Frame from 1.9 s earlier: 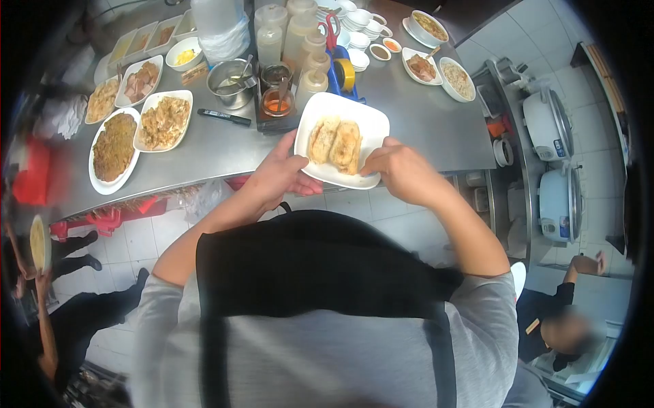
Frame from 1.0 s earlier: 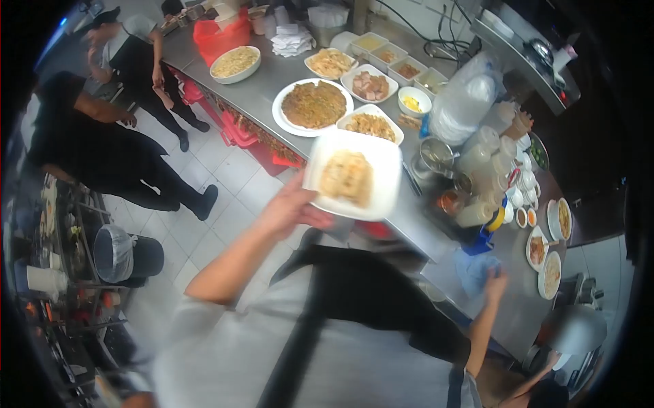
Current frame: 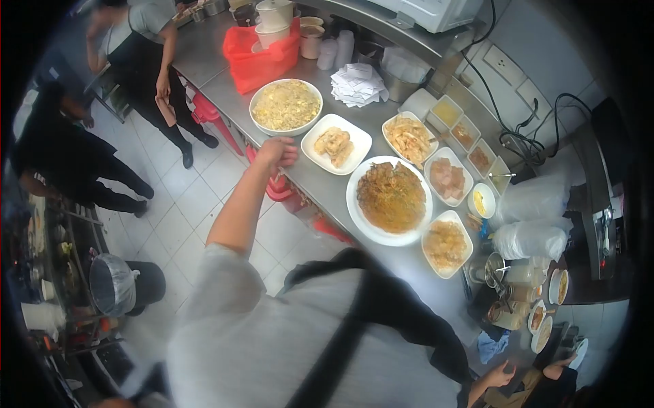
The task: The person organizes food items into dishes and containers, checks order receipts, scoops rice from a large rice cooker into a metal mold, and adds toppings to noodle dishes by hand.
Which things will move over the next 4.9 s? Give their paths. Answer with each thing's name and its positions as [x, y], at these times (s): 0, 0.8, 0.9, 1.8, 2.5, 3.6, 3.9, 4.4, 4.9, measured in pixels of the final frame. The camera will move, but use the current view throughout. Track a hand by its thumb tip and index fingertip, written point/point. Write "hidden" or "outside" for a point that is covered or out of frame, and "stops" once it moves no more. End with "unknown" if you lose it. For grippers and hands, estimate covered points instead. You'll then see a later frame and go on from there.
left hand: [286, 144]/[293, 142] [268, 121]/[276, 118] [271, 123]/[272, 122] [283, 126]/[297, 136] [300, 147]/[298, 144] stops
right hand: [508, 361]/[515, 368] [485, 369]/[486, 375] [473, 364]/[472, 368] [462, 334]/[454, 338] [461, 333]/[453, 338] [467, 327]/[454, 340] [466, 327]/[454, 340] [467, 327]/[455, 340] [467, 322]/[462, 331]

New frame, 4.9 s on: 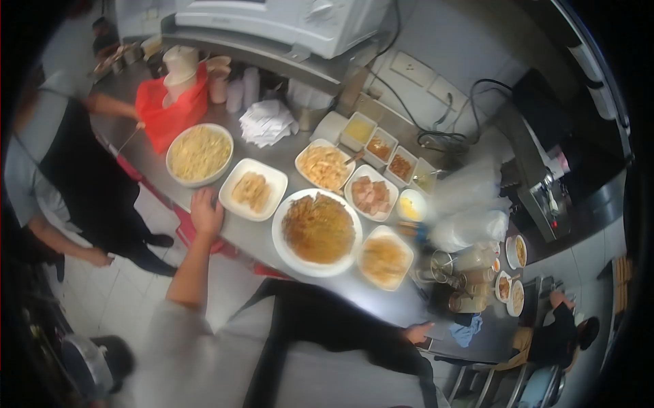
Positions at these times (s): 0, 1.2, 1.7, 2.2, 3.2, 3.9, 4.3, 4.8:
right hand: [431, 319]/[430, 328] [433, 322]/[427, 335] [433, 322]/[427, 336] [431, 319]/[423, 335] [429, 308]/[425, 322] [428, 306]/[424, 317] [429, 308]/[424, 317] [430, 312]/[426, 319]

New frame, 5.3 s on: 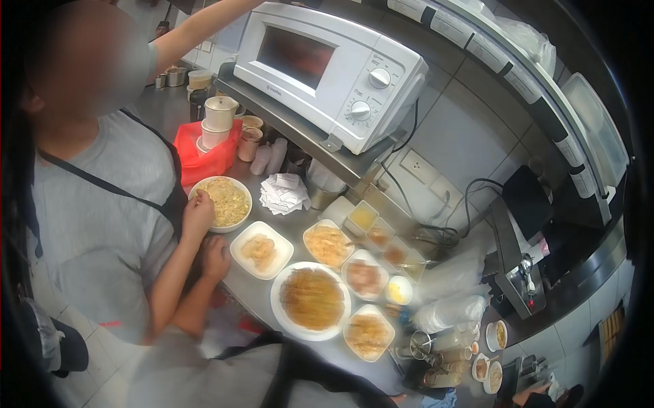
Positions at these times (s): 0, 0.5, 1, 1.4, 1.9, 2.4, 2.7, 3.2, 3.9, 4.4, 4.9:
white paper order receipt: hidden hidden hidden hidden [556, 203] [536, 256] [430, 365] [372, 369] [271, 199] [383, 55] outside
white paper order receipt: hidden hidden hidden hidden hidden hidden [430, 348] [304, 364] [146, 343] [140, 321] [133, 315]
white paper order receipt: hidden hidden hidden hidden hidden hidden hidden [305, 341] [154, 334] [150, 315] [142, 306]
left hand: [225, 249]/[225, 245] [227, 253]/[222, 241] [209, 309]/[210, 305] [219, 371]/[208, 348] [221, 347]/[218, 330] [418, 320]/[424, 291] [405, 345]/[425, 353] [304, 374]/[308, 369] [150, 347]/[154, 340] [140, 323]/[145, 320] [133, 320]/[133, 314]
right hand: [406, 388]/[402, 393] outside [566, 219]/[565, 211] [561, 193]/[561, 191] [564, 204]/[564, 192] [544, 271]/[544, 242] [468, 389]/[446, 386] [382, 357]/[357, 347] [299, 211]/[282, 197] [404, 74]/[404, 57] [383, 3]/outside

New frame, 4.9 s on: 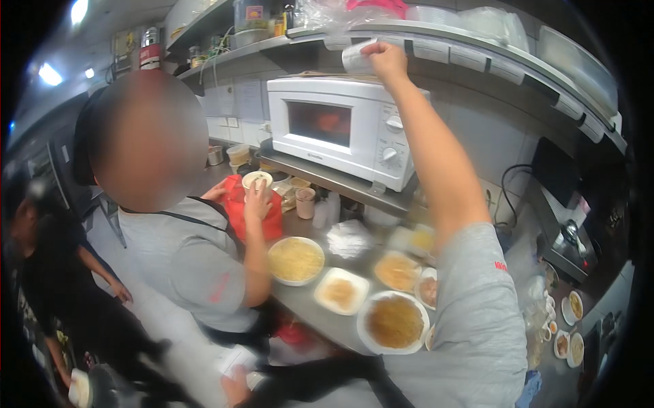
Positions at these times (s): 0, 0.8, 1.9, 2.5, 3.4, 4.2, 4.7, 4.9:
white paper order receipt: [236, 364] [227, 370] outside hidden hidden hidden hidden hidden
white paper order receipt: [243, 356] [233, 361] [243, 392] hidden hidden hidden hidden hidden
left hand: [237, 368]/[235, 363] [224, 373]/[223, 367] outside unknown
right hand: [370, 57]/[364, 52] [365, 44]/[364, 37] [242, 391]/[233, 389] unknown

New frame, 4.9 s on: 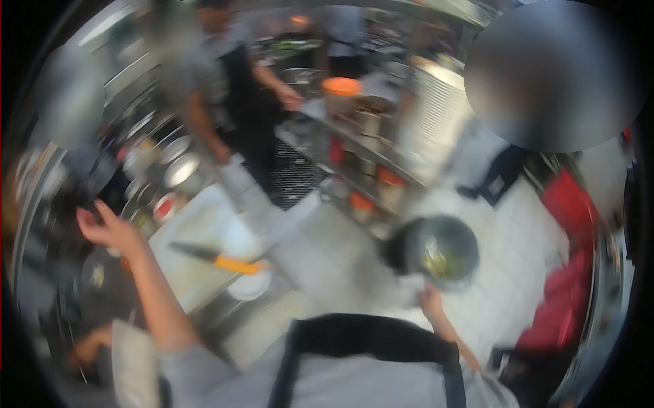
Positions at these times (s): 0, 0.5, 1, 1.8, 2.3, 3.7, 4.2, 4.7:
white paper order receipt: [410, 291] [505, 294] [559, 216] [526, 94] [509, 65] hidden hidden hidden
large round white bowl: hidden hidden hidden hidden hidden outside [519, 17] [573, 91]
left hand: [98, 203]/[83, 210] [500, 280]/[499, 278] [513, 245]/[518, 232] [506, 212]/[503, 205] [501, 108]/[500, 101] outside unknown
right hand: [416, 294]/[421, 287] [514, 301]/[515, 292] [562, 226]/[563, 228] [529, 102]/[529, 102] [509, 71]/[505, 67] [477, 88]/[472, 89] unknown

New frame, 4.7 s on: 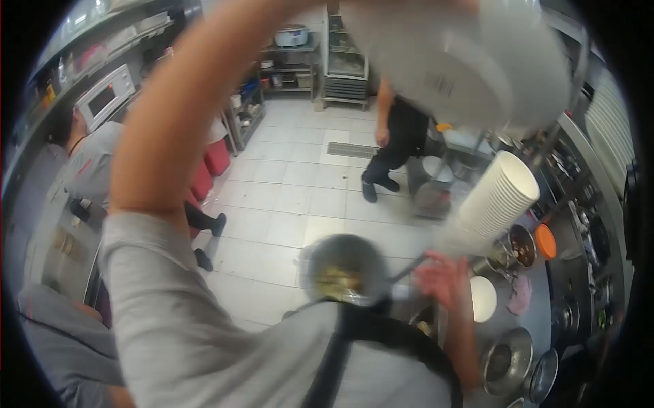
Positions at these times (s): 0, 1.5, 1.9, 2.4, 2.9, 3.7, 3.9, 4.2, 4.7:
large round white bowl: [455, 59] [325, 171] [324, 168] [308, 96] [273, 62] [241, 73] [239, 72] [238, 65] [238, 65]
steel lid of the blue rice cooker: hidden [290, 28] [290, 28] [290, 28] [290, 28] [290, 28] [288, 29] [291, 30] [270, 24]
left hand: [456, 46]/[437, 1] [240, 139]/[243, 145] [255, 96]/[259, 101] [260, 85]/[263, 89] [259, 60]/[260, 63] [233, 75]/[231, 77] [232, 73]/[229, 76] [229, 59]/[227, 58] [236, 43]/[234, 42]
right hand: [454, 239]/[413, 240] [328, 165]/[340, 164] [329, 161]/[338, 161] [310, 88]/[313, 84] [281, 53]/[282, 55] [270, 31]/[270, 30] [285, 24]/[286, 22] [288, 23]/[287, 21] [269, 17]/[268, 16]

